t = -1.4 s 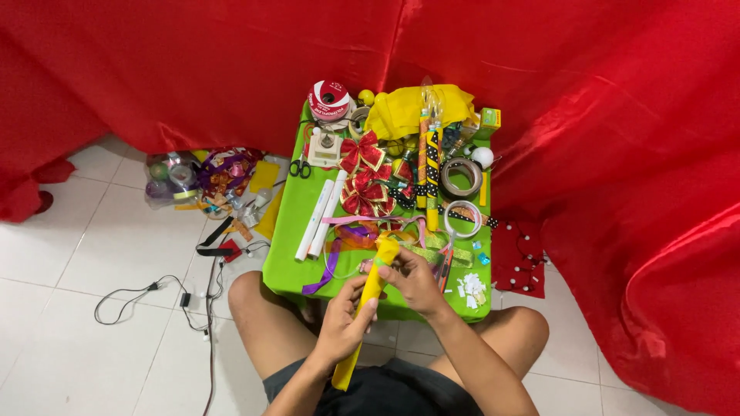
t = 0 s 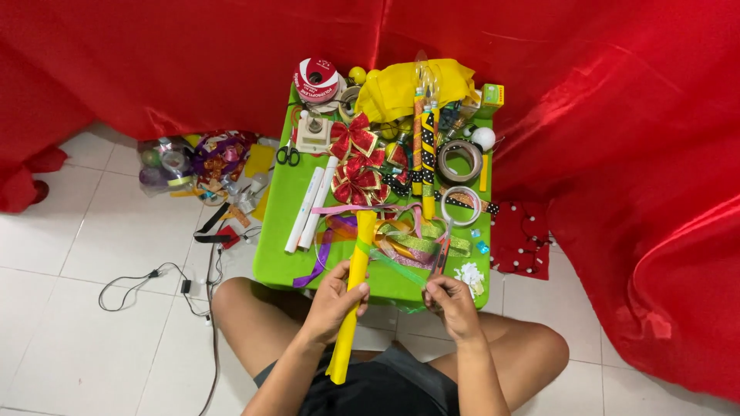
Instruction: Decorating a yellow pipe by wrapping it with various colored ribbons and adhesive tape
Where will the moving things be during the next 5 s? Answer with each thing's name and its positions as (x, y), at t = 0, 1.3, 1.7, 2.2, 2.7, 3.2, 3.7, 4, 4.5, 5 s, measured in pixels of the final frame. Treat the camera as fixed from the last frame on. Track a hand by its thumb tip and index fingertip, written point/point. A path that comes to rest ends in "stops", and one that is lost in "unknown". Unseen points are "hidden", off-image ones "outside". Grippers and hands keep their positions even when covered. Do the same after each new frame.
yellow fabric-covered pipe: (353, 296) (345, 288) (344, 280) (344, 285) (368, 304) stops
sheer green ribbon: (395, 268) (385, 272) (380, 268) (381, 268) (377, 279) (385, 271) (384, 268) (385, 267) (378, 263) (374, 266)
left hand: (366, 288)/(365, 272) (346, 277)/(353, 261) (351, 278)/(349, 257) (345, 279)/(352, 261) (368, 302)/(377, 285) (371, 308)/(380, 292) (370, 307)/(379, 291) (369, 307)/(379, 291) (366, 302)/(374, 284) (364, 301)/(372, 284)
right hand: (429, 287)/(428, 292) (415, 290)/(414, 294) (423, 298)/(424, 303) (420, 291)/(419, 294) (381, 307)/(384, 259) (373, 288)/(377, 247) (376, 285)/(376, 247) (377, 283)/(378, 247) (380, 276)/(386, 272) (384, 274)/(385, 274)

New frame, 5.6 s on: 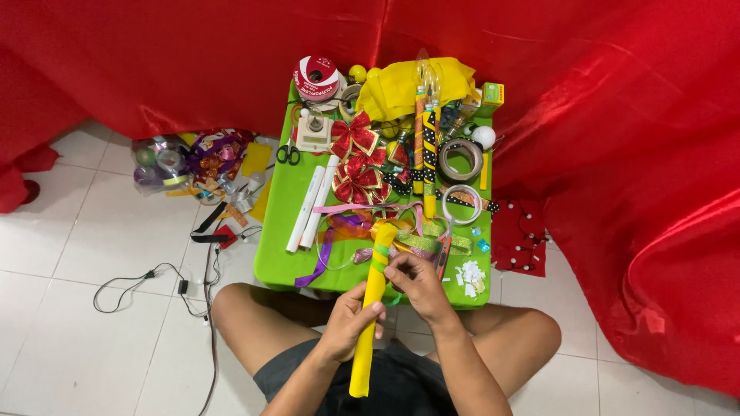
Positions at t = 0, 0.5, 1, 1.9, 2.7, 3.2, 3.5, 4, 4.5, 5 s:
yellow fabric-covered pipe: (371, 309) (373, 303) (376, 305) (383, 306) (404, 249) (402, 239) (403, 237) (437, 251) (424, 271) (415, 270)
sheer green ribbon: (379, 265) (382, 265) (385, 262) (391, 262) (407, 207) (406, 196) (402, 195) (417, 216) (399, 249) (390, 255)
left hand: (382, 307)/(386, 288) (378, 301)/(378, 278) (379, 301)/(381, 279) (379, 292)/(395, 281) (400, 296)/(405, 270) (397, 286)/(402, 261) (401, 287)/(407, 263) (404, 270)/(401, 246) (391, 256)/(383, 242) (375, 256)/(372, 248)
right hand: (388, 274)/(391, 275) (392, 273)/(393, 275) (392, 273)/(394, 276) (398, 272)/(403, 273) (412, 218)/(416, 219) (411, 208)/(415, 208) (410, 206)/(414, 207) (427, 225)/(430, 223) (414, 259)/(418, 254) (410, 259)/(416, 255)

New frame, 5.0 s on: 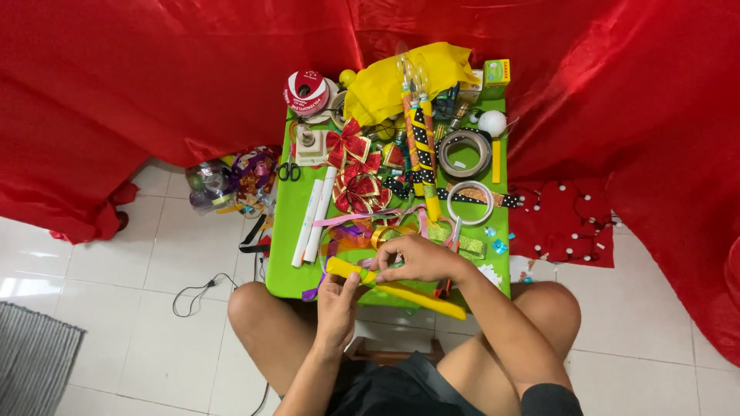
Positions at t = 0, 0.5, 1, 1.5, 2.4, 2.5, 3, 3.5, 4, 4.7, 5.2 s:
yellow fabric-covered pipe: (395, 290) (397, 296) (395, 295) (395, 292) (391, 288) (390, 283) (391, 296) (385, 301) (383, 295) (382, 292) (383, 277)
sheer green ribbon: (367, 276) (365, 279) (361, 279) (360, 276) (356, 269) (357, 266) (353, 267) (355, 274) (351, 265) (353, 271) (359, 247)
left hand: (355, 277)/(355, 268) (350, 280)/(353, 267) (348, 280)/(351, 268) (344, 278)/(350, 261) (342, 272)/(350, 252) (346, 271)/(349, 250) (353, 271)/(354, 257) (345, 277)/(353, 254) (351, 272)/(351, 254) (346, 273)/(350, 255) (359, 275)/(358, 256)
right hand: (382, 281)/(389, 275) (380, 281)/(395, 270) (377, 279)/(394, 270) (373, 275)/(387, 268) (370, 271)/(383, 263) (371, 267)/(384, 260) (368, 274)/(383, 268) (369, 275)/(382, 270) (369, 273)/(382, 268) (369, 272)/(382, 269) (377, 255)/(390, 256)

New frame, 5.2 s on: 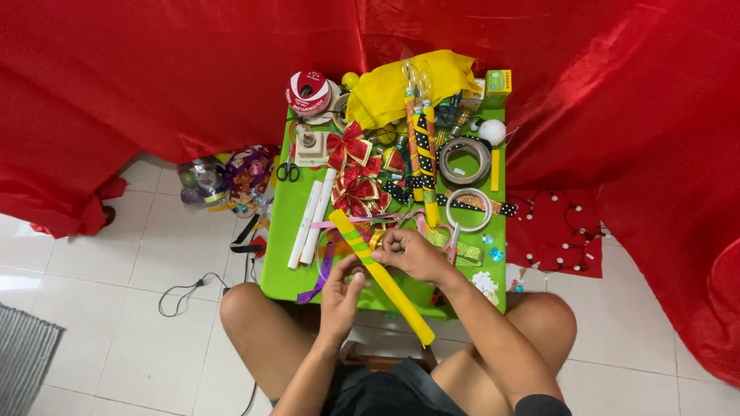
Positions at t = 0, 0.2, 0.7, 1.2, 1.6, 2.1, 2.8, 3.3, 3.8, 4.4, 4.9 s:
yellow fabric-covered pipe: (383, 277) (381, 283) (377, 285) (372, 285) (375, 290) (373, 290) (370, 291) (372, 296) (365, 299) (356, 312) (364, 320)
sheer green ribbon: (360, 246) (358, 255) (349, 261) (348, 268) (351, 267) (351, 264) (352, 264) (353, 267) (348, 271) (342, 283) (347, 287)
left hand: (358, 275)/(357, 255) (357, 270)/(360, 261) (354, 277)/(358, 261) (354, 272)/(357, 262) (353, 272)/(353, 260) (352, 273)/(356, 260) (354, 271)/(352, 260) (353, 276)/(357, 261) (353, 281)/(357, 267) (346, 291)/(353, 274) (341, 299)/(352, 280)
right hand: (377, 255)/(390, 257) (374, 265)/(386, 264) (370, 274)/(384, 269) (364, 277)/(378, 272) (367, 281)/(379, 274) (371, 280)/(378, 275) (368, 280)/(377, 277) (370, 284)/(379, 281) (365, 295)/(374, 291) (361, 309)/(363, 306) (371, 307)/(372, 298)

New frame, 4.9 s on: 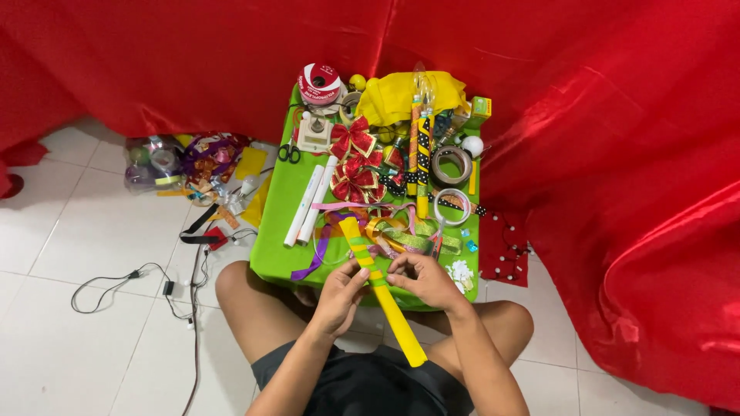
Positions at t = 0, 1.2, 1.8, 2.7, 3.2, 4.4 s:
sheer green ribbon: (368, 262) (363, 266) (363, 271) (361, 276) stops
left hand: (367, 271)/(373, 256) (361, 275)/(364, 258) (377, 293)/(367, 264) (368, 288)/(363, 269) (377, 297)/(370, 267) (370, 289)/(370, 272)

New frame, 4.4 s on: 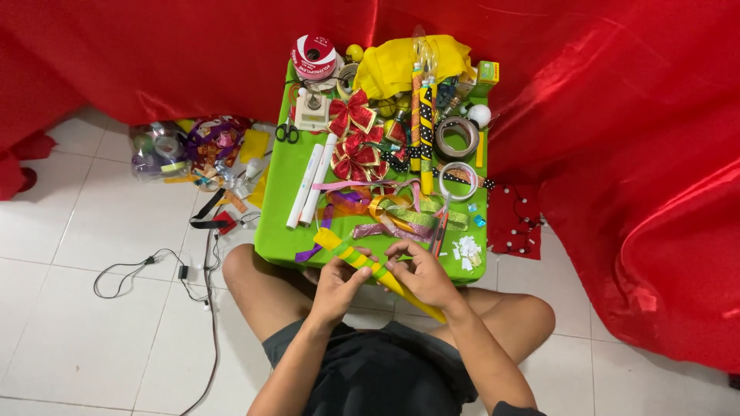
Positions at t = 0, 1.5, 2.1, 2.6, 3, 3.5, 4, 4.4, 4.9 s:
left hand: (370, 270)/(370, 253) (371, 267)/(371, 249) (372, 271)/(371, 245) (368, 268)/(366, 247) (372, 271)/(367, 251) (379, 284)/(363, 252) (371, 276)/(363, 254) stops

